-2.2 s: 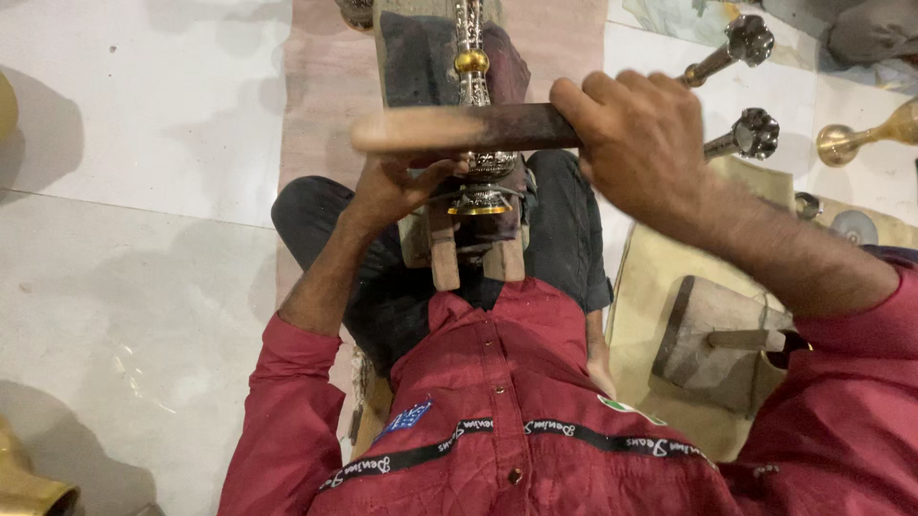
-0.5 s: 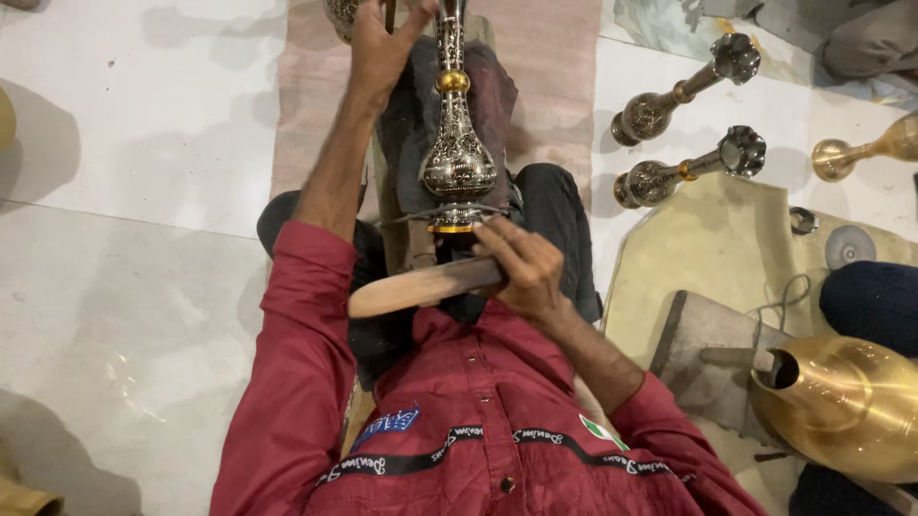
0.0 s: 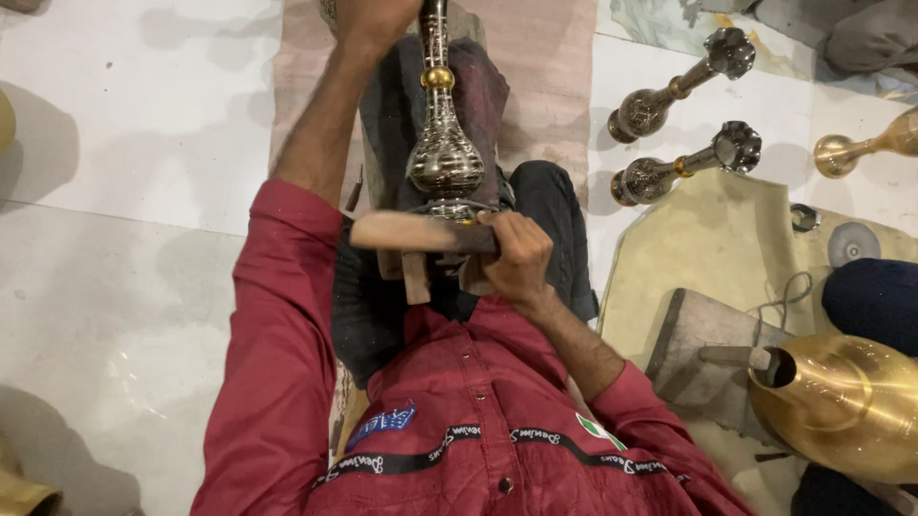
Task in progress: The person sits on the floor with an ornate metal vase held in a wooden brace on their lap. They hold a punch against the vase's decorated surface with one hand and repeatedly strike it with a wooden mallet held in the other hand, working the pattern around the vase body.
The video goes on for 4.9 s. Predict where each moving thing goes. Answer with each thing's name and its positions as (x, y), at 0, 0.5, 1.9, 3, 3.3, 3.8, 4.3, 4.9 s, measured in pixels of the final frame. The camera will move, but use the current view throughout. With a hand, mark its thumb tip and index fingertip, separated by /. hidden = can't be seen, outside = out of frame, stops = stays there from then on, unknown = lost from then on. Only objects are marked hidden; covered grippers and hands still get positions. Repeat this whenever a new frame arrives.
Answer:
wooden mallet stick: (442, 235) (573, 167) (573, 172) (622, 165) (590, 175) (603, 173) (619, 177) (603, 173)
right hand: (490, 239)/(484, 218) (545, 228)/(551, 214) (583, 224)/(599, 176) (600, 221)/(625, 171) (608, 218)/(624, 166) (615, 220)/(634, 170) (616, 217)/(643, 162) (616, 215)/(627, 164)

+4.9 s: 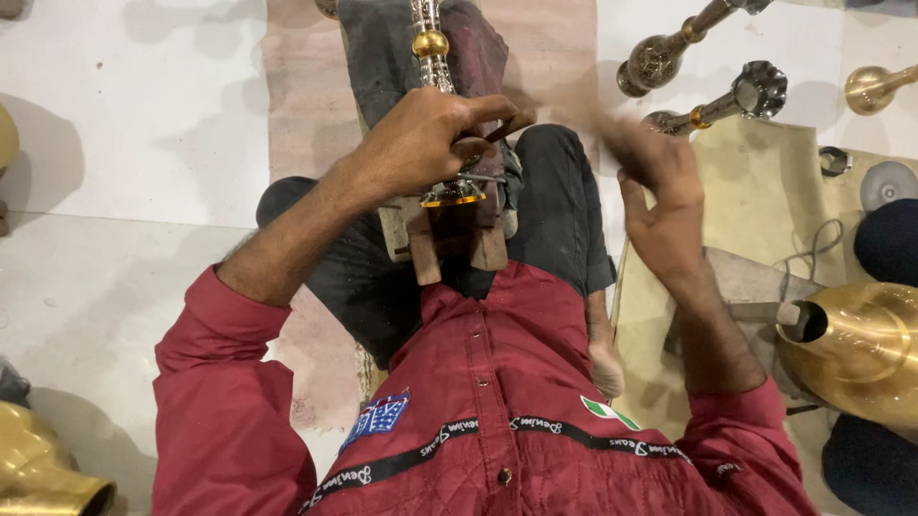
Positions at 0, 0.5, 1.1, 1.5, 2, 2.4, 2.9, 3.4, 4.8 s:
wooden mallet stick: (614, 132) (592, 131) (658, 108) (601, 124) (609, 124) (583, 127) (583, 120) (577, 118) (559, 102)
small metal punch: (505, 129) (499, 134) (499, 131) (495, 132) (492, 131) (484, 136) (479, 134) (473, 135) (462, 133)
left hand: (481, 147)/(513, 114) (485, 150)/(511, 110) (483, 153)/(512, 116) (486, 156)/(501, 122) (482, 156)/(505, 116) (480, 155)/(498, 115) (478, 153)/(494, 118) (473, 150)/(491, 117) (458, 151)/(466, 124)
right hand: (630, 176)/(640, 120) (630, 176)/(643, 121) (627, 174)/(661, 111) (630, 171)/(640, 114) (630, 167)/(642, 114) (636, 161)/(637, 107) (635, 153)/(629, 105) (631, 151)/(618, 100) (626, 134)/(595, 84)

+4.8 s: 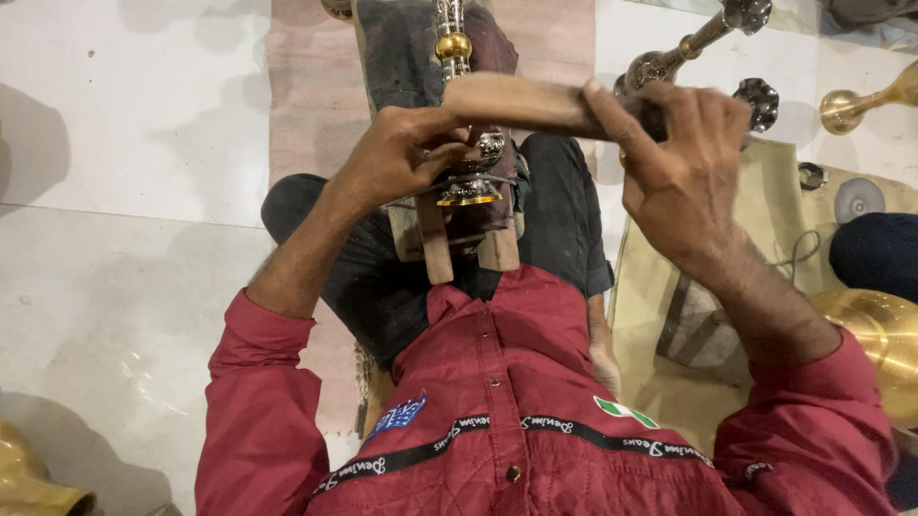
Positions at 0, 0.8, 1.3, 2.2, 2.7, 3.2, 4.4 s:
wooden mallet stick: (571, 109) (570, 94) (572, 86) (546, 96) (544, 95) (532, 103) (534, 94)
left hand: (467, 153)/(476, 127) (458, 153)/(471, 127) (457, 151)/(468, 126) (450, 152)/(457, 132) stops
right hand: (633, 142)/(609, 92) (617, 131)/(607, 64) (616, 127)/(587, 74) (607, 113)/(566, 68) (612, 107)/(560, 71) (601, 110)/(546, 76) (601, 108)/(545, 74)

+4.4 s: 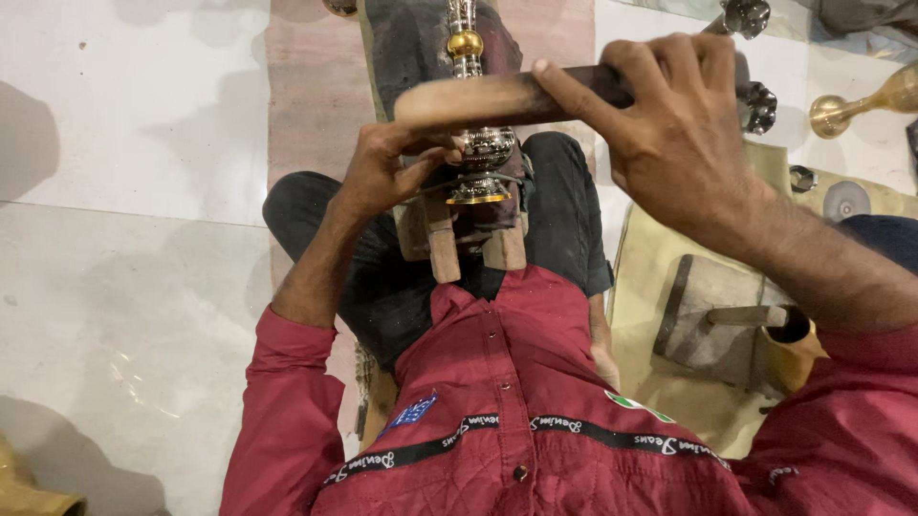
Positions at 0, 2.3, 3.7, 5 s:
wooden mallet stick: (545, 95) (544, 209) (562, 137) (648, 113)
ornate engraved metal vase with gold bands: (468, 72) (457, 88) (465, 82) (465, 82)
left hand: (447, 153)/(456, 134) outside (503, 149)/(517, 104) (507, 149)/(531, 106)
right hand: (611, 109)/(558, 75) (521, 249)/(526, 239) (599, 188)/(596, 129) (633, 168)/(679, 113)

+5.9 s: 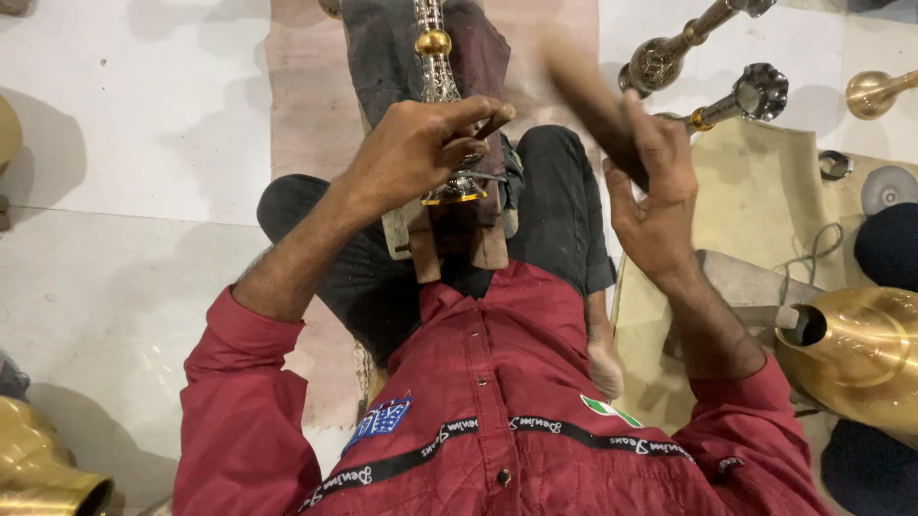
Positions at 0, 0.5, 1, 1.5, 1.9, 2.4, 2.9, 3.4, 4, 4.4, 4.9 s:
wooden mallet stick: (602, 112) (636, 93) (614, 109) (567, 109) (625, 80) (577, 98) (562, 103) (561, 97) (570, 96) (582, 80) (547, 102)
small metal punch: (491, 125) (489, 124) (488, 121) (484, 126) (485, 125) (482, 127) (480, 129) (480, 125) (476, 126) (469, 127) (466, 131)
left hand: (489, 151)/(502, 106) (488, 151)/(504, 107) (487, 152)/(503, 105) (482, 149)/(495, 105) (484, 150)/(496, 106) (479, 149)/(493, 111) (476, 147)/(474, 122) (473, 149)/(483, 116) (467, 149)/(480, 112) (461, 150)/(470, 111) (458, 148)/(473, 115)
right hand: (620, 163)/(637, 101) (620, 164)/(659, 89) (624, 161)/(641, 95) (622, 157)/(601, 104) (616, 151)/(653, 87) (626, 149)/(616, 93) (626, 138)/(598, 92) (630, 139)/(604, 87) (615, 145)/(599, 88) (608, 140)/(619, 66) (614, 136)/(580, 89)

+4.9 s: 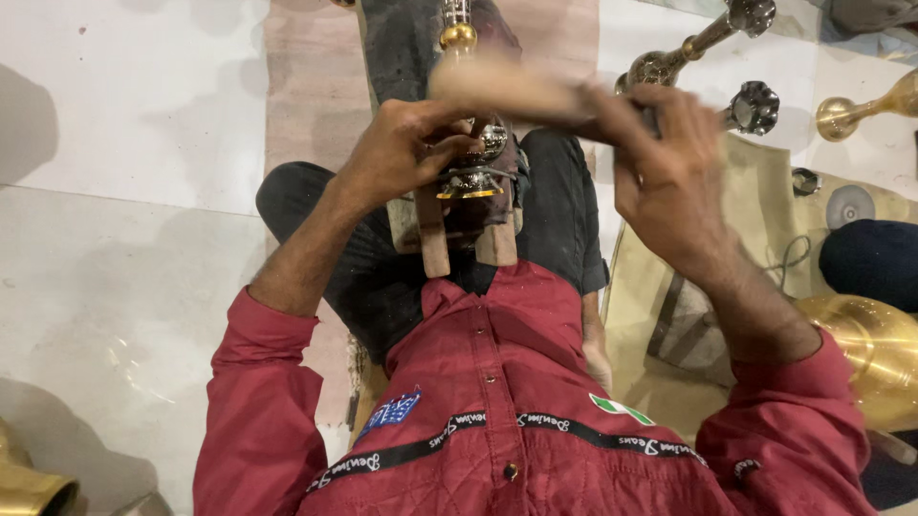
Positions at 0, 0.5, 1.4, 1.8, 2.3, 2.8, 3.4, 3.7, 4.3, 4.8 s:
wooden mallet stick: (559, 103) (556, 103) (555, 98) (554, 104) (554, 97) (542, 92) (546, 93) (538, 95) (518, 81) (509, 81)
small metal punch: (478, 128) (474, 129) (469, 130) (468, 130) (462, 130) (458, 129) (454, 132) (451, 137) (440, 132) (435, 137)
left hand: (468, 144)/(486, 112) (471, 146)/(474, 123) (464, 143)/(470, 126) (463, 143)/(472, 126) (457, 144)/(464, 128) (453, 147)/(456, 132) (449, 144)/(458, 123) (450, 148)/(457, 133) (442, 148)/(444, 132) (438, 152)/(442, 134)
right hand: (621, 140)/(595, 93) (624, 133)/(587, 84) (627, 132)/(585, 77) (631, 136)/(587, 87) (617, 127)/(582, 73) (607, 127)/(583, 67) (628, 120)/(571, 82) (622, 124)/(564, 79) (587, 122)/(547, 68) (589, 124)/(540, 71)

